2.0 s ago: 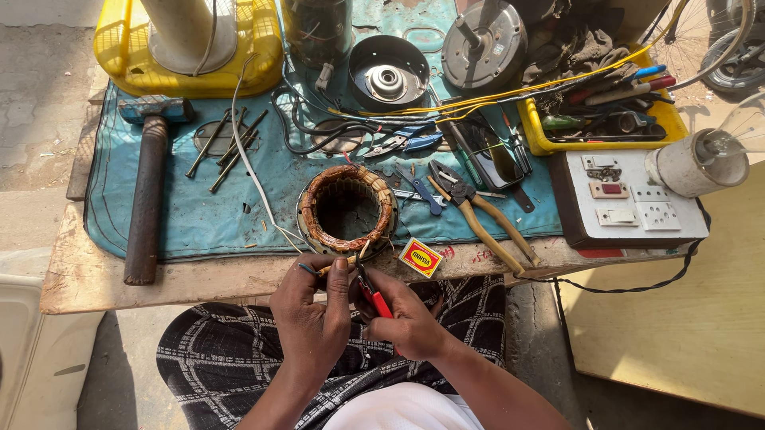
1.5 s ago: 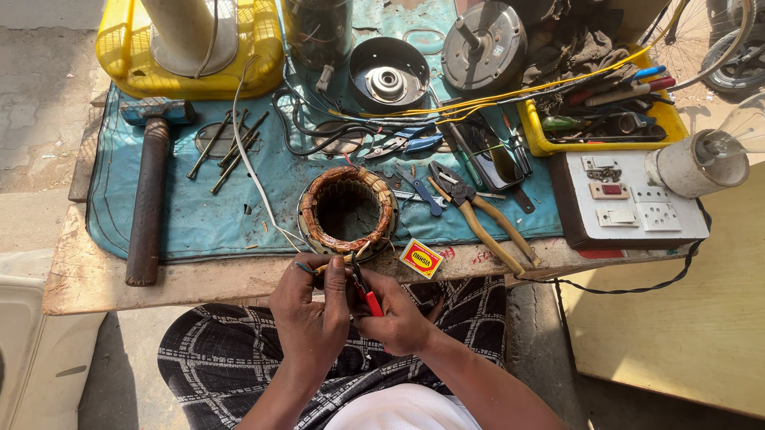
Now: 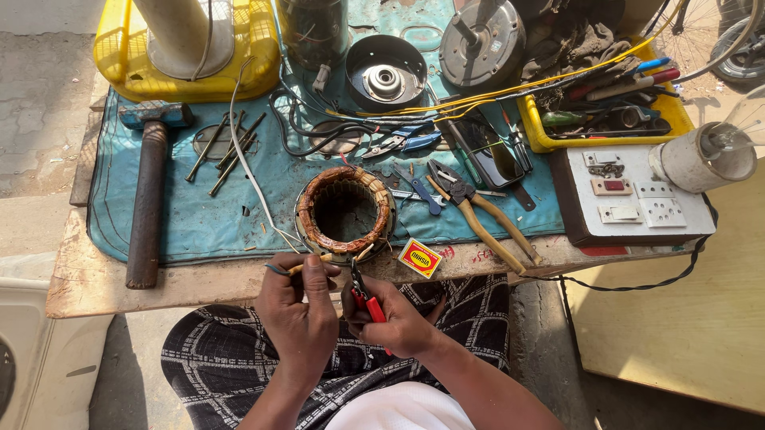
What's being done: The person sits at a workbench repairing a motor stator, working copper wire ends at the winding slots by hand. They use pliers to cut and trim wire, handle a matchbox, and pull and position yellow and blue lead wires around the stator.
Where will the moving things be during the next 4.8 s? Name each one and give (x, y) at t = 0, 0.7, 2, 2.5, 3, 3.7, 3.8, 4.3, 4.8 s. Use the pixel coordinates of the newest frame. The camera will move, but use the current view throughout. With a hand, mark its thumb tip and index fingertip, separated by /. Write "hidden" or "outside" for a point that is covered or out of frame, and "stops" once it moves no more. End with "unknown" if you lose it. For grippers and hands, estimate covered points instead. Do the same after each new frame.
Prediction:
red-handled wire cutters: (368, 301) (485, 317) (448, 194) (442, 186) (451, 188) stops
red and yellow matchbox: (420, 258) (420, 258) (420, 258) (420, 258) (430, 250) (389, 321) (390, 324) (402, 329) (388, 318)
tan sleeved wire piece: (299, 268) (246, 200) stops
left hand: (316, 260)/(320, 266) (289, 227)/(253, 222) (371, 263)/(369, 246) (365, 284)/(365, 274) (386, 338)/(369, 327) (353, 305)/(388, 278) (352, 308)/(388, 277) (371, 313)/(406, 282) (380, 329)/(396, 293)
right hand: (359, 337)/(340, 305) (468, 348)/(446, 287) (441, 208)/(463, 163) (435, 197)/(447, 157) (424, 264)/(432, 226) (399, 346)/(400, 312) (403, 348)/(404, 317) (410, 347)/(417, 332) (397, 330)/(401, 316)

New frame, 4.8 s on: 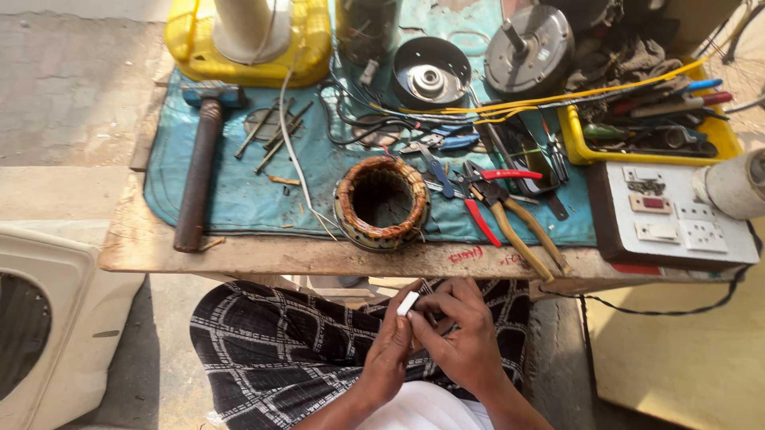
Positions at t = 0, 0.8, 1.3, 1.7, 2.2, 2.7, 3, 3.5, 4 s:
red and yellow matchbox: (408, 305) (417, 320) (384, 339) (380, 316) (391, 315) (392, 332) (296, 231) (280, 177) (280, 177)
wooden matchstick: hidden hidden (465, 289) (463, 290) (430, 303) (443, 276) (441, 261) hidden hidden
left hand: (399, 315)/(416, 284) (406, 317)/(417, 288) (376, 321)/(395, 319) (397, 340)/(386, 289) (404, 332)/(387, 300) (395, 348)/(384, 311) (325, 238)/(274, 202) (428, 310)/(427, 243) (426, 302)/(422, 231)
right hand: (416, 317)/(420, 304) (434, 304)/(433, 303) (476, 287)/(479, 280) (459, 304)/(462, 275) (439, 309)/(445, 299) (444, 291)/(448, 286) (463, 267)/(465, 259) (420, 272)/(425, 263) (415, 271)/(420, 262)

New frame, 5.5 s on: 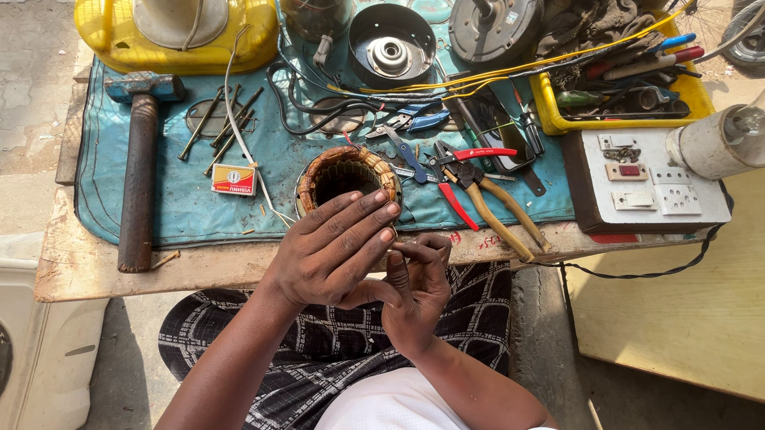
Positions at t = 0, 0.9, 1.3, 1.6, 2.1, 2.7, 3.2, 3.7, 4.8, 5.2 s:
wooden matchstick: hidden (379, 248) (375, 250) (374, 252) (591, 300) (538, 227) (504, 180) hidden (419, 153) (419, 153)
small blue-handled blade: (409, 156) (409, 156) (409, 156) (409, 156) (409, 156) (409, 156) (409, 156) (404, 140) (378, 262) (374, 273)
left hand: (404, 301)/(391, 227) (385, 309)/(366, 230) (375, 317)/(352, 233) (367, 319)/(338, 236) (298, 372)/(252, 306) (309, 368)/(283, 326) (324, 311)/(334, 295) (330, 302)/(358, 280) (313, 289)/(372, 243) (310, 304)/(364, 256)
right hand: (393, 259)/(395, 249) (388, 258)/(389, 248) (388, 259)/(391, 250) (388, 264)/(390, 257) (639, 328)/(637, 313) outside (524, 189)/(531, 174) (403, 150)/(411, 130) (388, 253)/(387, 237) (381, 265)/(382, 251)

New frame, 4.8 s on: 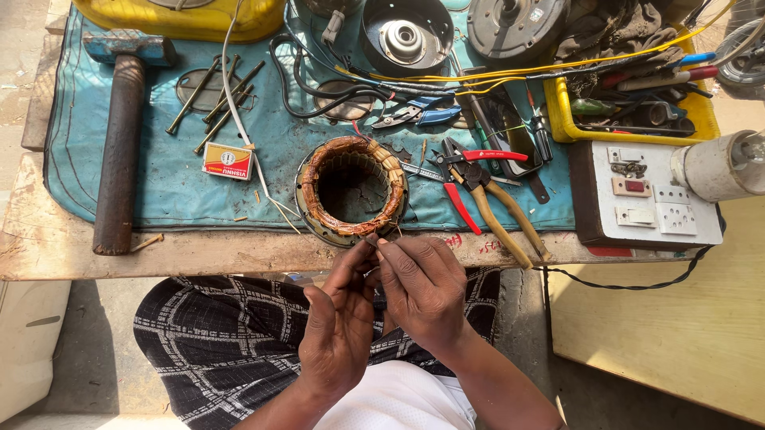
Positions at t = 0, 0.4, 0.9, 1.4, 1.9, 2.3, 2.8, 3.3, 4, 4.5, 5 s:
small blue-handled blade: (372, 265) (367, 276) (374, 250) (367, 259) (364, 277) (368, 253) (359, 278) (365, 256) (372, 248) (359, 275) (361, 242)
left hand: (303, 290)/(366, 243) (298, 305)/(356, 256) (314, 295)/(356, 251) (316, 292)/(357, 246) (307, 315)/(350, 266) (320, 293)/(358, 243) (310, 319)/(354, 267) (322, 290)/(360, 242) (324, 293)/(360, 246) (318, 300)/(359, 262) (323, 280)/(374, 245)
right hand: (382, 256)/(383, 240) (375, 268)/(377, 254) (387, 255)/(389, 245) (376, 261)/(377, 244) (378, 277)/(381, 267) (376, 253)/(378, 239) (372, 280)/(374, 268) (376, 255)/(377, 240) (382, 249)/(385, 238) (373, 277)/(374, 265) (391, 268)/(375, 237)

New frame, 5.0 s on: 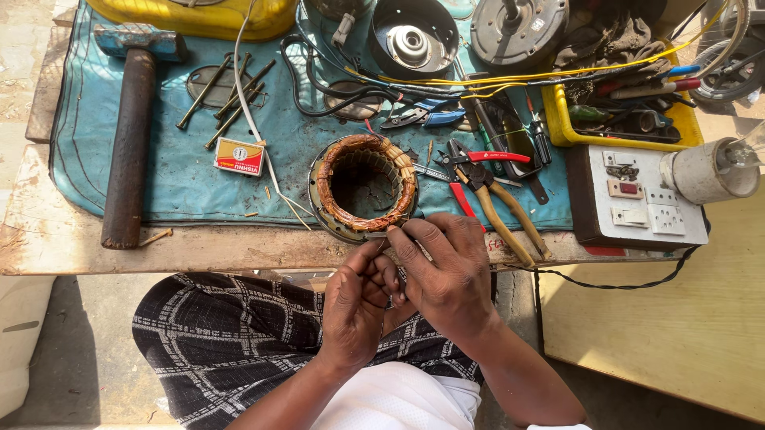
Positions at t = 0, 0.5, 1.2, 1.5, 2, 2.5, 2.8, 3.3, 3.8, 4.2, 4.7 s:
small blue-handled blade: (378, 235) (379, 255) (383, 232) (380, 248) (418, 272) (424, 250) (415, 257) (402, 269) (402, 235) (405, 230) (415, 260)
left hand: (341, 272)/(387, 240) (350, 305)/(382, 253) (344, 280)/(380, 235) (342, 293)/(376, 247) (349, 269)/(346, 255) (385, 240)/(389, 223) (386, 236)/(389, 224) (392, 242)/(392, 223) (386, 241)/(388, 219) stops
right hand: (406, 261)/(394, 229) (400, 269)/(392, 249) (398, 247)/(395, 232) (398, 260)/(393, 244) (402, 254)/(413, 240) (399, 240)/(403, 230) (450, 238)/(443, 230) (423, 270)/(417, 249) (399, 255)/(409, 234) (403, 248)/(409, 225) (423, 263)/(427, 243)

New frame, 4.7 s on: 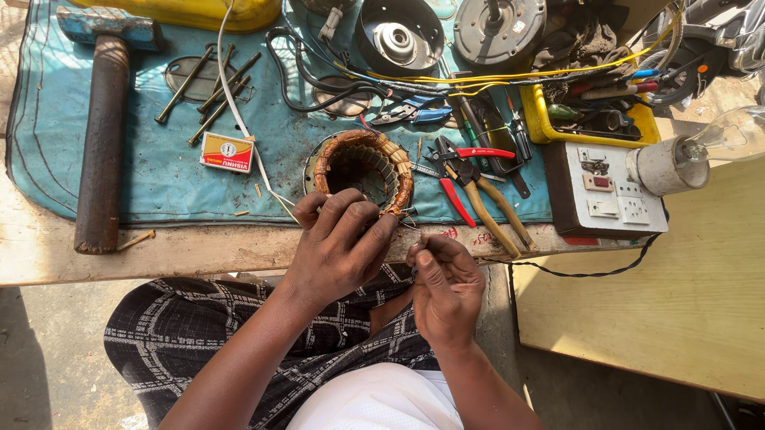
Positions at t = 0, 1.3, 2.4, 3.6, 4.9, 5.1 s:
small blue-handled blade: (415, 253) (404, 261) (405, 213) (404, 225) (402, 221) (403, 228)
left hand: (386, 239)/(391, 215) (386, 239)/(391, 218) (384, 229)/(395, 212) (386, 230)/(391, 213) (398, 282)/(376, 229) (398, 289)/(375, 235)
right hand: (423, 255)/(426, 236) (420, 251)/(420, 236) (405, 226)/(408, 220) (397, 238)/(401, 219) (416, 229)/(409, 216) (418, 239)/(410, 228)

